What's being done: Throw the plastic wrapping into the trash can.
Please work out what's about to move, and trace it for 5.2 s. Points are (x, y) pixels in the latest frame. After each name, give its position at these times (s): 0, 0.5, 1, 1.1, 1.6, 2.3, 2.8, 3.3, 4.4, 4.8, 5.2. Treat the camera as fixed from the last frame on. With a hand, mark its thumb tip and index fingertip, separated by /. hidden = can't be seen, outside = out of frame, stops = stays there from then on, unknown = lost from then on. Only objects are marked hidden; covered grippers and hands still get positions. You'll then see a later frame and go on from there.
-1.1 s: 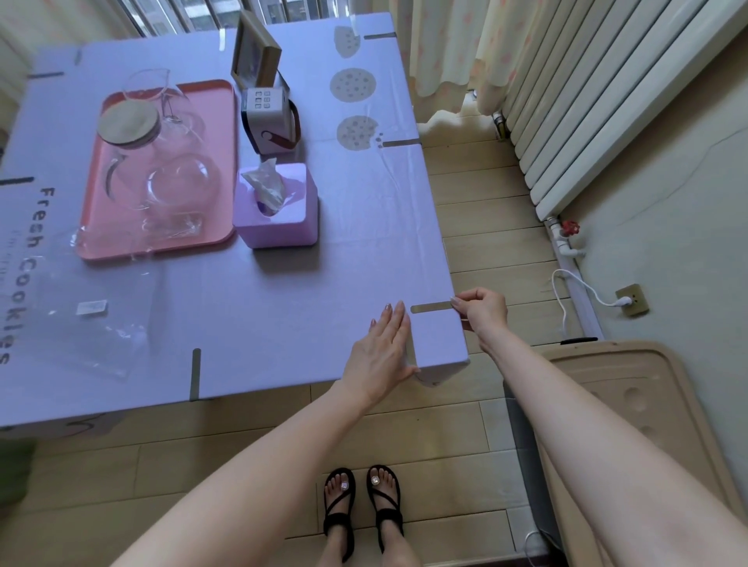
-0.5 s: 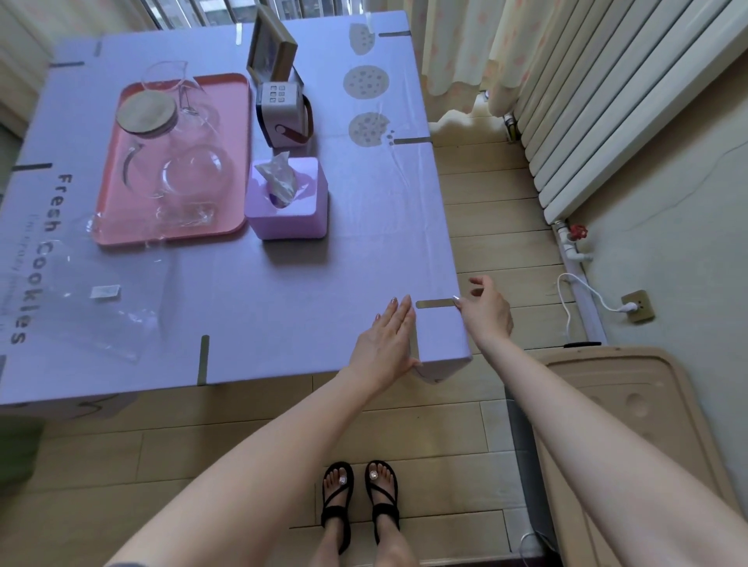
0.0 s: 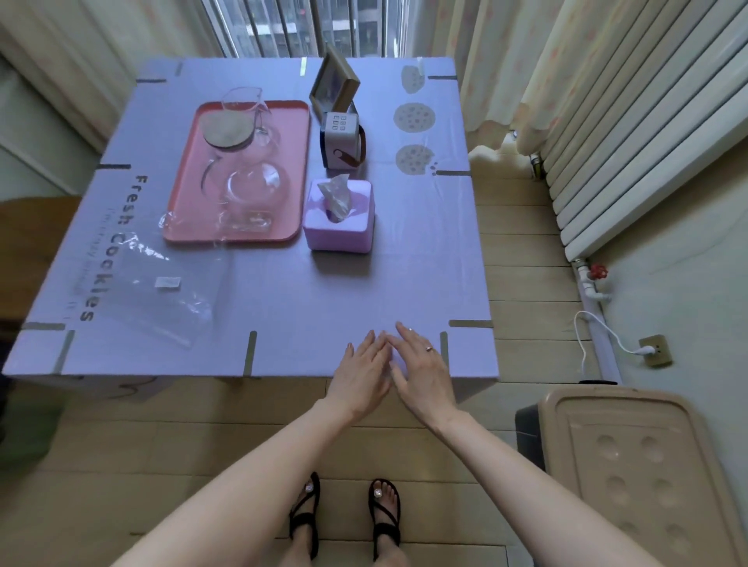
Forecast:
large clear plastic bag with label: (165, 286) (165, 286) (165, 286) (168, 279) (162, 261) (116, 263) (57, 237) (37, 288) (8, 283) outside outside
narrow clear plastic wrapper: (224, 223) (224, 223) (224, 223) (224, 223) (224, 223) (224, 223) (200, 226) (206, 218) (130, 202) outside outside
left hand: (390, 366)/(389, 333) (184, 312)/(177, 284) (131, 285)/(103, 266) (132, 281)/(108, 265) (146, 282)/(118, 206) (56, 198)/(57, 196) (18, 244)/(28, 239) outside/(5, 274) outside outside outside
right hand: (394, 362)/(389, 333) (288, 334)/(292, 312) (213, 263)/(213, 266) (210, 268)/(209, 269) (191, 275)/(178, 267) (151, 382)/(151, 346) (207, 233)/(213, 234) (218, 231)/(223, 223) (86, 230)/(105, 212) outside outside

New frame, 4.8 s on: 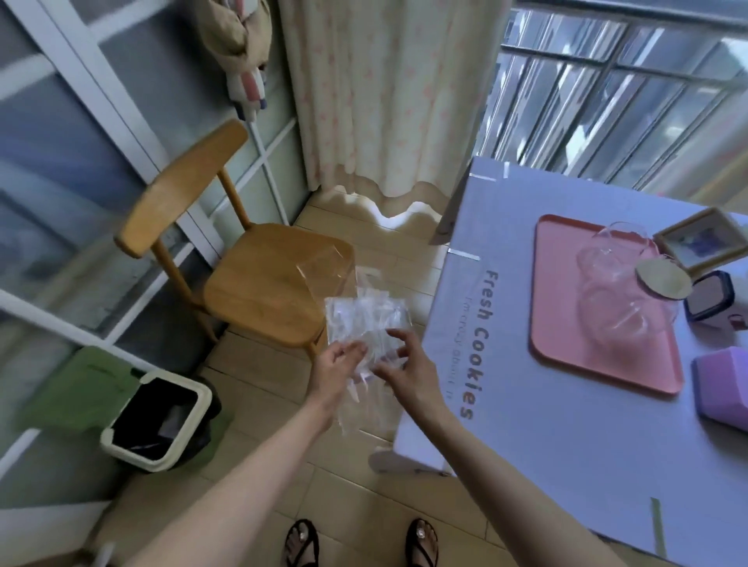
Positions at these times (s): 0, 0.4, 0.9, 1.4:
large clear plastic bag with label: (367, 348) (242, 363) (154, 401) (109, 412)
narrow clear plastic wrapper: (341, 295) (249, 335) (154, 388) (118, 406)
left hand: (365, 344)/(365, 345) (238, 365)/(203, 339) (155, 409)/(121, 406) (106, 441)/(102, 435)
right hand: (369, 363)/(385, 331) (276, 370)/(284, 333) (151, 395)/(175, 372) (128, 423)/(139, 404)

